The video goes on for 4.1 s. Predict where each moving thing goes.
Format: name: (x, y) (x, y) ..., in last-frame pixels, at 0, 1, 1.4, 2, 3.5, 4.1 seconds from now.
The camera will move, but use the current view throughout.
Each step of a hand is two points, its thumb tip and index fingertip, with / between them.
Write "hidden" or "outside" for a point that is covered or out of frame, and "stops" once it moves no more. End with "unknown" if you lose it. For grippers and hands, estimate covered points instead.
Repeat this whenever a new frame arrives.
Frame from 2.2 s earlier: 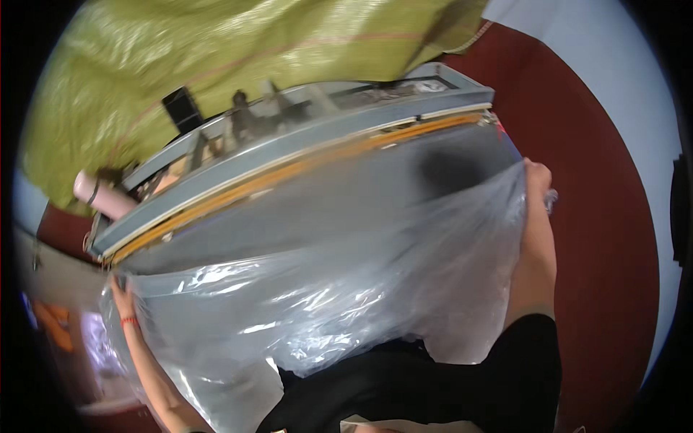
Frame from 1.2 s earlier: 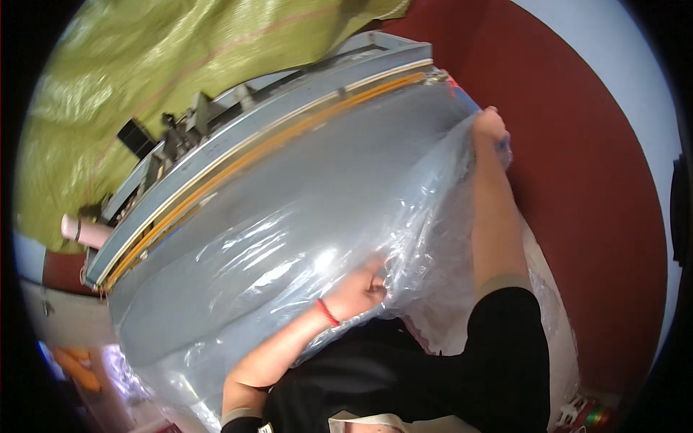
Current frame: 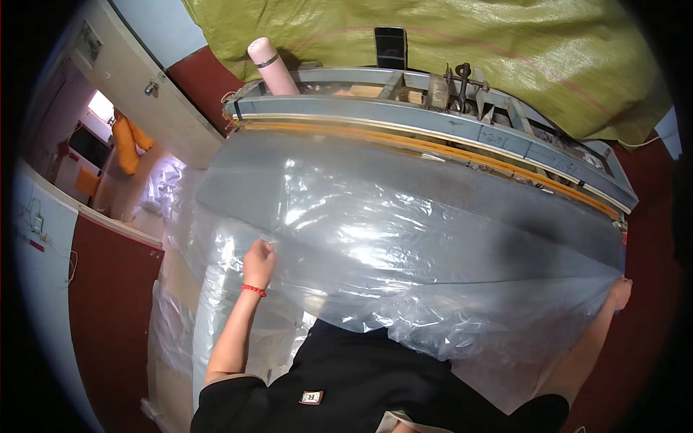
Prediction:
clear plastic sheet: (395, 265) (399, 261) (436, 248) (444, 237) (370, 283) (391, 254)
left hand: (272, 251)/(270, 250) (295, 170)/(290, 170) (256, 139)/(259, 146) (260, 126)/(260, 130) (333, 196)/(323, 194) (356, 380)/(393, 387)
right hand: (625, 276)/(625, 281) (639, 283)/(636, 283) (636, 240)/(632, 245) (622, 226)/(623, 228) (350, 198)/(346, 194) (576, 202)/(572, 205)

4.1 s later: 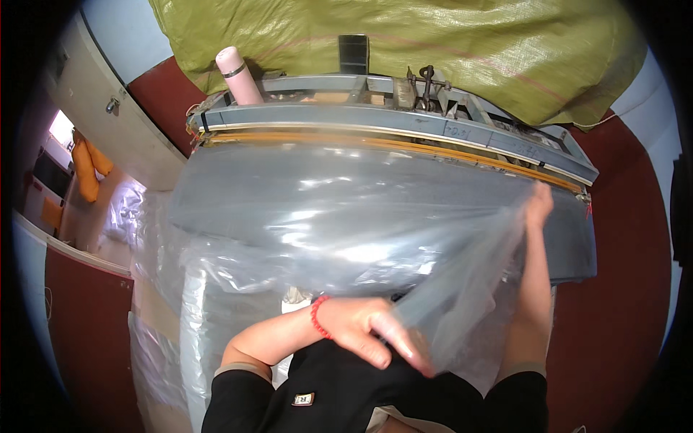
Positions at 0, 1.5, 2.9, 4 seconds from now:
clear plastic sheet: (374, 249) (369, 260) (409, 237) (356, 248)
left hand: (378, 368)/(414, 366) (216, 206)/(221, 186) (231, 139)/(232, 145) (200, 177)/(197, 175)
right hand: (539, 183)/(535, 187) (589, 235)/(590, 241) (573, 187)/(573, 191) (427, 179)/(432, 178)

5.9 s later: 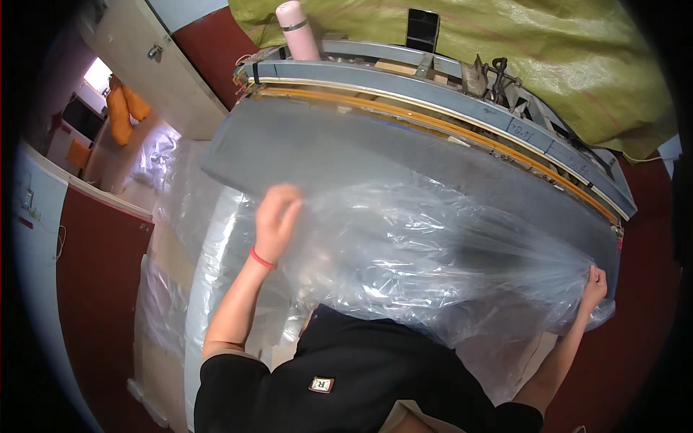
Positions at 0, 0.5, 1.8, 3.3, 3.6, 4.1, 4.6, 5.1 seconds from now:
clear plastic sheet: (422, 265) (428, 249) (452, 223) (426, 266) (424, 247) (441, 244) (473, 270) (471, 270)
left hand: (299, 209)/(298, 202) (321, 144)/(317, 142) (294, 101)/(295, 107) (214, 219)/(214, 217) (240, 142)/(235, 139) (227, 115)/(216, 111) (482, 377)/(499, 371) (466, 310)/(463, 308)
right hand: (595, 267)/(594, 273) (595, 269)/(594, 276) (601, 208)/(598, 213) (582, 204)/(577, 205) (606, 253)/(604, 254) (612, 268)/(609, 273) stops

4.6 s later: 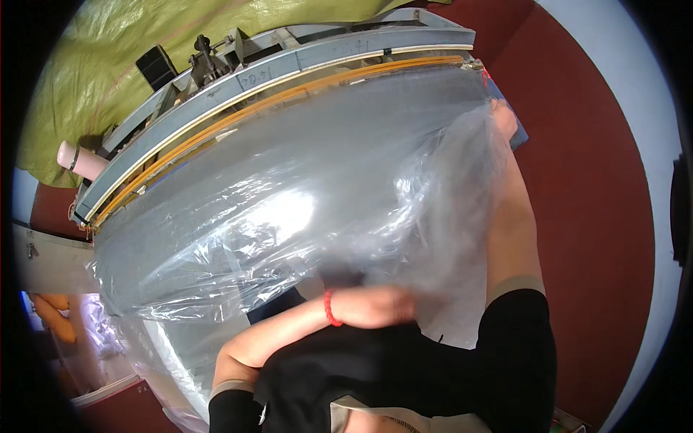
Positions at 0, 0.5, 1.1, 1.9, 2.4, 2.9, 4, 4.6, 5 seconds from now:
clear plastic sheet: (330, 222) (336, 221) (289, 240) (264, 233) (276, 236) (301, 200) (248, 205) (301, 240) (332, 224)
left hand: (406, 319)/(423, 300) (356, 260)/(354, 259) (158, 325)/(153, 307) (152, 258)/(140, 239) (157, 225)/(151, 220) (128, 215)/(132, 214) (108, 226)/(106, 227) (175, 293)/(158, 274) (164, 305)/(161, 292)
right hand: (493, 100)/(498, 107) (494, 101)/(498, 108) (492, 99)/(495, 105) (494, 99)/(497, 106) (528, 100)/(521, 101) (501, 75)/(497, 79) (305, 63)/(307, 52) (460, 110)/(464, 112) (474, 112)/(477, 117)

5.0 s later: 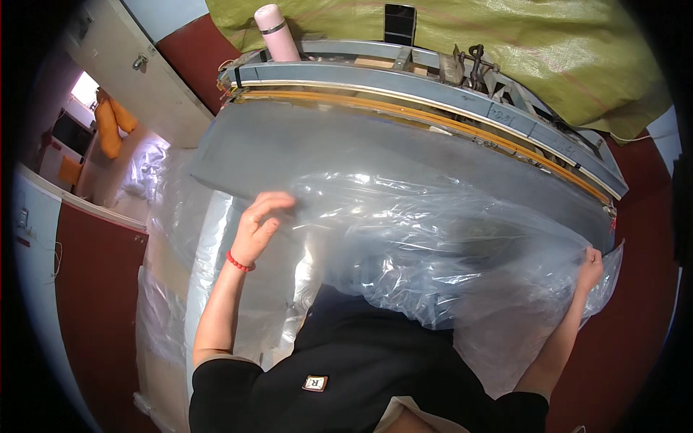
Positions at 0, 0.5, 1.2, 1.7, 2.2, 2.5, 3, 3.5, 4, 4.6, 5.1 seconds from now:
clear plastic sheet: (439, 254) (444, 254) (439, 249) (443, 250) (448, 236) (443, 217) (443, 211) (451, 212) (481, 243) (480, 284) outside
left hand: (282, 217)/(288, 204) (307, 184)/(309, 195) (284, 193)/(283, 177) (323, 170)/(325, 154) (309, 119)/(312, 122) (291, 97)/(293, 104) (290, 95)/(288, 101) (291, 100)/(290, 101) (290, 231)/(295, 230) (447, 279)/(450, 271) (314, 230)/(318, 231)
right hand: (592, 247)/(591, 251) (591, 247)/(591, 252) (591, 248)/(590, 253) (591, 248)/(590, 254) (596, 233)/(594, 232) (582, 186)/(581, 188) (582, 185)/(584, 189) (605, 200)/(607, 201) (571, 303)/(573, 306) (511, 296)/(514, 300) unknown

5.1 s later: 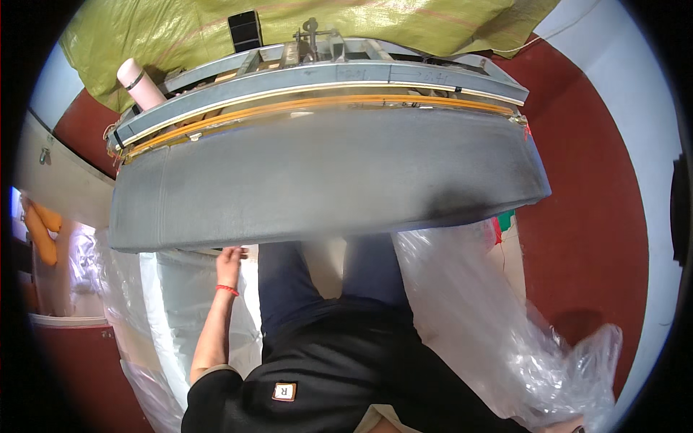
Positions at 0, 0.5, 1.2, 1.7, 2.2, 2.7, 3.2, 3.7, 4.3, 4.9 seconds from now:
clear plastic sheet: (200, 309) (205, 307) (176, 325) (165, 320) (287, 278) (257, 194) (318, 186) (307, 187) (257, 207) (242, 221)
roll of clear plastic film: (160, 330) (160, 330) (160, 330) (160, 330) (160, 330) (160, 330) (160, 330) (160, 330) (160, 330) (190, 386)
left hand: (235, 255)/(239, 254) (169, 264)/(165, 257) (246, 303)/(244, 301) (270, 264)/(268, 262) (220, 280)/(223, 271) (126, 174)/(122, 172) (149, 180)/(137, 174) (120, 193)/(112, 192) (156, 355)/(146, 357) outside
right hand: (587, 386)/(587, 385) (504, 261)/(506, 261) (282, 285)/(264, 269) (352, 301)/(346, 292) (572, 211)/(571, 207) (489, 201)/(486, 188) (472, 162)/(476, 148) (501, 170)/(517, 160) (481, 131)/(487, 118) (410, 121)/(409, 105)

